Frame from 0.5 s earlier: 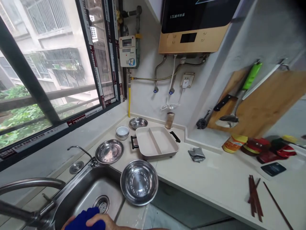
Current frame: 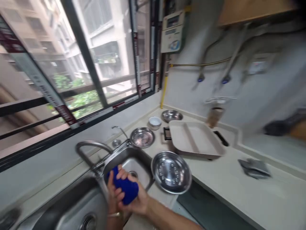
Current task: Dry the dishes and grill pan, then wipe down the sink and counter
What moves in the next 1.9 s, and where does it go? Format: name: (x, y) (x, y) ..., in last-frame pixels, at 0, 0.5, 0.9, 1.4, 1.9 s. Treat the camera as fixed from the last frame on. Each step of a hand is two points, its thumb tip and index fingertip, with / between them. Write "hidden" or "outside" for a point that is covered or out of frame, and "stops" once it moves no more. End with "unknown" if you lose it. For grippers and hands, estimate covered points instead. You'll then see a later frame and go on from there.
blue cloth: (125, 187) (115, 180) (113, 169) (116, 162) (121, 168)
right hand: (126, 177)/(115, 186) (111, 192)/(113, 188) (110, 185)/(112, 184) (115, 176)/(118, 169) (119, 181)/(122, 174)

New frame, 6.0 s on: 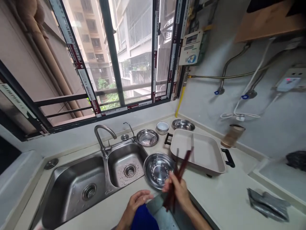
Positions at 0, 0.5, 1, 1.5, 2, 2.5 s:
blue cloth: (143, 219) (115, 207) (110, 194) (110, 188) (125, 182) (138, 173)
bunch of dark red chopsticks: (176, 181) (113, 177) (96, 172) (99, 169) (97, 173) (103, 178)
left hand: (146, 197)/(149, 197) (119, 194)/(121, 193) (110, 176)/(109, 184) (105, 167)/(107, 170) (100, 173)/(106, 172) (108, 179)/(111, 177)
right hand: (172, 173)/(171, 186) (108, 182)/(108, 190) unknown

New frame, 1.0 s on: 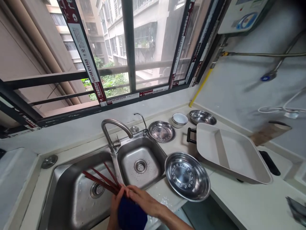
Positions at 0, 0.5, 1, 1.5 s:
blue cloth: (131, 214) (131, 206) (151, 200) (179, 197)
bunch of dark red chopsticks: (108, 183) (111, 177) (108, 182) (119, 192)
left hand: (128, 189)/(127, 197) (119, 175)/(121, 178) (114, 184)/(118, 178) (128, 196)/(128, 188)

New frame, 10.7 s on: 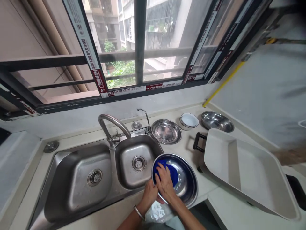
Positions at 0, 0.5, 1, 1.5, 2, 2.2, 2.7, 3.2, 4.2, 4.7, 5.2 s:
blue cloth: (167, 172) (182, 169) (163, 161) (171, 161) (177, 167) (179, 170) (169, 171) (158, 175) (179, 165) (156, 179) (185, 181)
large steel bowl: (175, 180) (174, 178) (173, 177) (173, 175) (172, 177) (172, 178) (173, 188) (172, 177) (172, 177) (172, 176) (174, 175)
left hand: (159, 184)/(159, 180) (158, 177)/(159, 170) unknown
right hand: (160, 172)/(157, 168) (184, 189)/(178, 186) (155, 170)/(149, 163) (171, 156)/(167, 149) (189, 168)/(190, 162) (192, 176)/(195, 169) (175, 174)/(172, 163) (155, 177)/(154, 170) (176, 170)/(173, 166) (155, 186)/(155, 180) (183, 189)/(181, 182)

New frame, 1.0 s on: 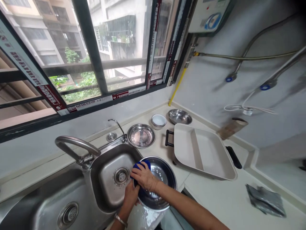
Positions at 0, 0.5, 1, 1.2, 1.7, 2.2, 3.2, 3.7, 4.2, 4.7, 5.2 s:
blue cloth: (142, 169) (149, 165) (155, 170) (158, 172) (149, 177) (139, 185) (157, 167) (138, 190) (165, 181) (151, 182) (193, 148)
large steel bowl: (154, 181) (153, 179) (152, 182) (152, 183) (155, 193) (152, 182) (151, 182) (152, 181) (153, 179) (154, 181) (134, 166)
right hand: (135, 181)/(129, 176) (149, 160)/(145, 154) (166, 167)/(166, 160) (169, 173)/(170, 166) (155, 178)/(150, 168) (137, 189)/(135, 181) (155, 173)/(152, 170) (137, 199)/(137, 192) (164, 190)/(161, 184) (152, 193)/(149, 183) (195, 150)/(195, 145)

